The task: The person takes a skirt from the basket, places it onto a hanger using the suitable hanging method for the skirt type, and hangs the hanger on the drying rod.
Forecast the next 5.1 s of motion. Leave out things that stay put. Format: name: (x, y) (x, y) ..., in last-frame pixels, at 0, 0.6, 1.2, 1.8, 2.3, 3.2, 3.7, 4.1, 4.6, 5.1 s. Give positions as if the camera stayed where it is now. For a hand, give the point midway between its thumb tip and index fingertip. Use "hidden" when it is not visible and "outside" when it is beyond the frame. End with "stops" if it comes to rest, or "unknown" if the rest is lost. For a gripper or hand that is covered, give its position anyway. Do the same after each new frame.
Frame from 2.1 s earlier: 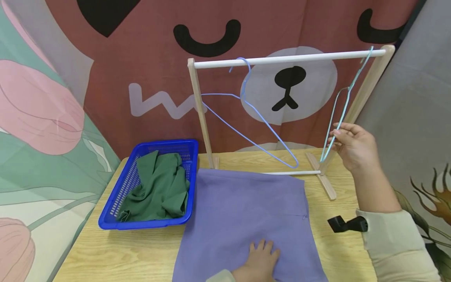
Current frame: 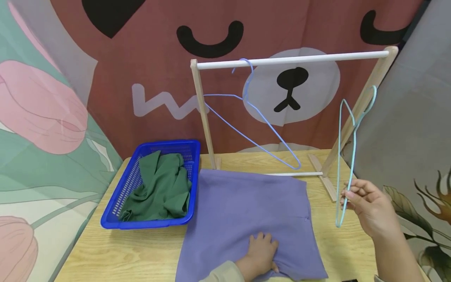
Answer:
light teal wire hanger: (351, 155) (336, 179) (332, 198) (327, 210) (328, 215) (326, 221) (325, 223) stops
purple skirt: (251, 227) (250, 227) (248, 226) (248, 225) (248, 225) (246, 223) (244, 221) (242, 218) (239, 216) (237, 216)
left hand: (279, 259) (277, 257) (274, 252) (273, 250) (271, 245) (267, 233) (261, 227) (257, 223) (251, 218) (247, 215)
right hand: (350, 189) (337, 211) (332, 228) (331, 238) (330, 245) (327, 258) (327, 261) stops

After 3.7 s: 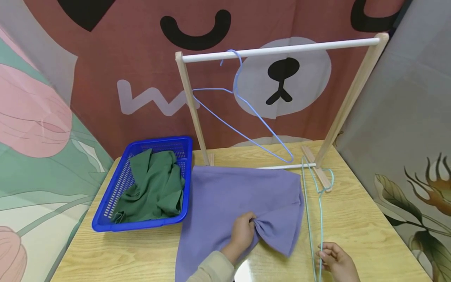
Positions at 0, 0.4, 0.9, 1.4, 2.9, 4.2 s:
light teal wire hanger: (319, 215) (318, 214) (317, 214) (316, 214) (307, 216) (301, 217)
left hand: (256, 222) (252, 218) (245, 213) (242, 211) (260, 216) (269, 236)
right hand: (321, 251) (321, 251) (321, 252) (320, 253) (306, 255) (299, 257)

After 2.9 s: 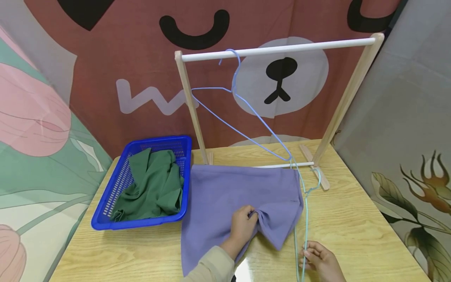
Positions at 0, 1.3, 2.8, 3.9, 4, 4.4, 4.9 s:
light teal wire hanger: (305, 214) (299, 214) (280, 216) (273, 219) stops
left hand: (258, 213) (267, 233) (271, 239) (270, 208) (271, 208) (272, 210) (273, 211)
right hand: (304, 251) (297, 254) (286, 259) (284, 264) stops

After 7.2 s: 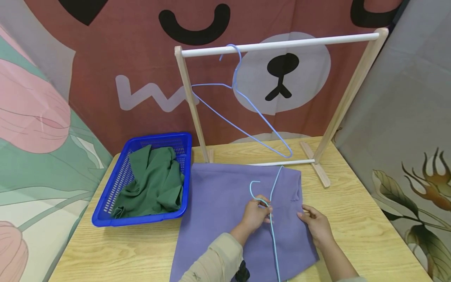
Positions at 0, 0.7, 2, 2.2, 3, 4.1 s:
light teal wire hanger: (271, 218) (267, 218) (258, 217) (256, 217) (249, 215) (240, 214)
left hand: (274, 207) (270, 205) (260, 204) (258, 203) (250, 201) (241, 201)

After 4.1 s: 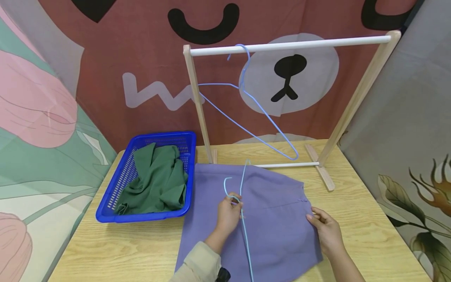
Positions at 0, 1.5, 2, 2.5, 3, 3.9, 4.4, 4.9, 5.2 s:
light teal wire hanger: (243, 215) (244, 210) (244, 207) (245, 206) (246, 204) (248, 203) stops
left hand: (244, 202) (245, 192) (246, 189) (247, 187) (247, 186) (248, 184) (249, 180) stops
right hand: (310, 211) (309, 224) (306, 225) (304, 227) (305, 228) (280, 232) (268, 240) (260, 245) (260, 245)

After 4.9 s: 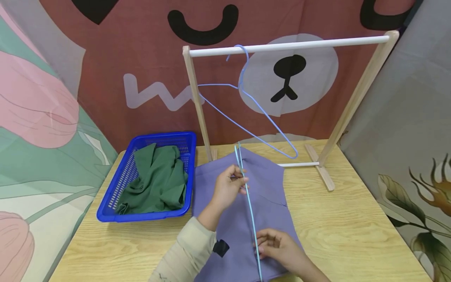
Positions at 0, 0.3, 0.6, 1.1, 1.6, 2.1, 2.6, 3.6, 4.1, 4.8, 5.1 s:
light teal wire hanger: (249, 201) (250, 201) (252, 201) (255, 200) (267, 200) (274, 199) (286, 196) (304, 189) (314, 185) (322, 179) (327, 172)
purple skirt: (245, 218) (245, 218) (246, 218) (246, 217) (246, 218) (248, 218) (254, 217) (271, 215) (278, 214) (287, 209) (290, 205)
left hand: (249, 178) (250, 178) (253, 179) (253, 177) (241, 179) (219, 180) (203, 181) (192, 181) (179, 181) (174, 191) (174, 195)
right hand: (259, 244) (258, 244) (258, 245) (265, 247) (278, 248) (286, 250) (299, 247) (319, 244) (327, 238) (333, 223) (336, 216)

